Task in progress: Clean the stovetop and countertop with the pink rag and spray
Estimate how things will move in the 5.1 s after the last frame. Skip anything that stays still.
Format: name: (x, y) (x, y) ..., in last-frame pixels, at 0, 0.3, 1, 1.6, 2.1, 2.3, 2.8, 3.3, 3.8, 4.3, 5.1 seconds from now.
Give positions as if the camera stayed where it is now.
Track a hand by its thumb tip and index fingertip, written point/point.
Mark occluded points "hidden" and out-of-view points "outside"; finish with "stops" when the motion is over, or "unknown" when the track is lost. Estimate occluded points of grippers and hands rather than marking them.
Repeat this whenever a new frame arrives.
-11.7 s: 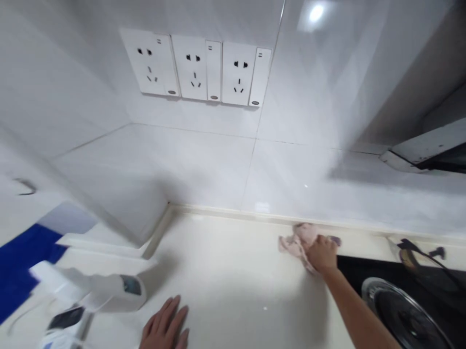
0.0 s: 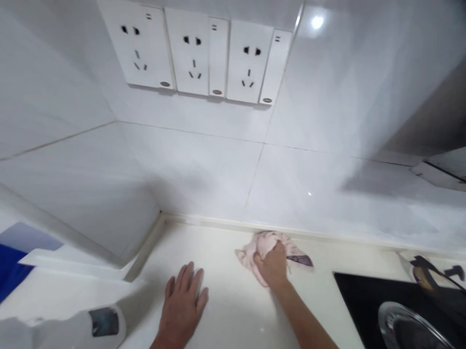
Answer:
pink rag: (268, 252) (199, 246) (182, 251) (241, 265) (175, 252) (171, 249) (278, 252) (317, 259) (227, 348) (314, 267) outside
left hand: (200, 288)/(201, 272) (201, 289)/(196, 275) (197, 290)/(198, 288) (198, 291)/(200, 286) (200, 293)/(202, 288) (198, 292)/(200, 286) (197, 287)/(195, 281) (199, 285)/(195, 280) (198, 284)/(194, 279) (200, 282)/(194, 277) outside
right hand: (258, 254)/(264, 248) (190, 253)/(198, 241) (175, 246)/(173, 242) (258, 262)/(259, 246) (164, 259)/(166, 235) (155, 258)/(161, 235) (278, 252)/(277, 243) (316, 256)/(321, 249) outside/(222, 341) (309, 277)/(313, 260) outside

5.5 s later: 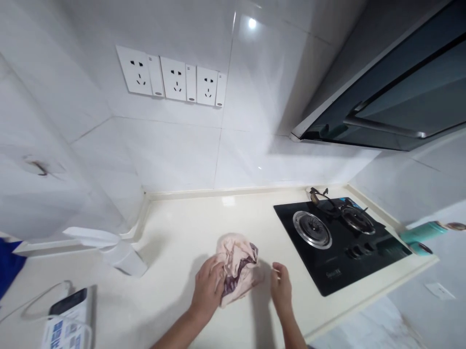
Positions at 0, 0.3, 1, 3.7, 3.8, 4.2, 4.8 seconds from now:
pink rag: (237, 268) (236, 264) (207, 256) (175, 218) (176, 215) (222, 216) (198, 215)
left hand: (219, 276)/(224, 264) (229, 273)/(235, 254) (201, 279)/(203, 259) (175, 210)/(160, 206) (175, 206)/(161, 205) (231, 210)/(219, 202) (198, 214)/(194, 208)
right hand: (273, 267)/(273, 266) (233, 264)/(232, 251) (202, 270)/(197, 257) unknown

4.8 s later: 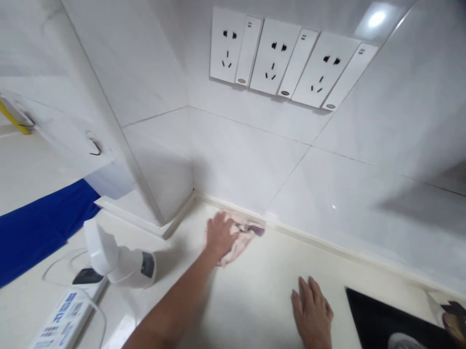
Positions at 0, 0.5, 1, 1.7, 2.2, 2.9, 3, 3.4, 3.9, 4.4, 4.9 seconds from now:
pink rag: (234, 236) (227, 262) (255, 327) outside (289, 267) (335, 272) (336, 271) (277, 254) (259, 276) (240, 264) (225, 254)
left hand: (235, 234)/(233, 224) (229, 268)/(225, 249) (249, 311)/(246, 280) (204, 287)/(207, 273) (206, 289)/(206, 271) (202, 288)/(204, 270) (202, 288)/(204, 270) (203, 285)/(205, 269) (202, 284)/(207, 270) (203, 286)/(208, 271) (203, 287)/(201, 269)
right hand: (296, 295)/(300, 281) (296, 293)/(300, 280) (299, 293)/(302, 282) outside (275, 254)/(289, 247) (333, 265)/(339, 259) (337, 263)/(346, 261) (271, 245)/(277, 238) (264, 268)/(272, 258) unknown

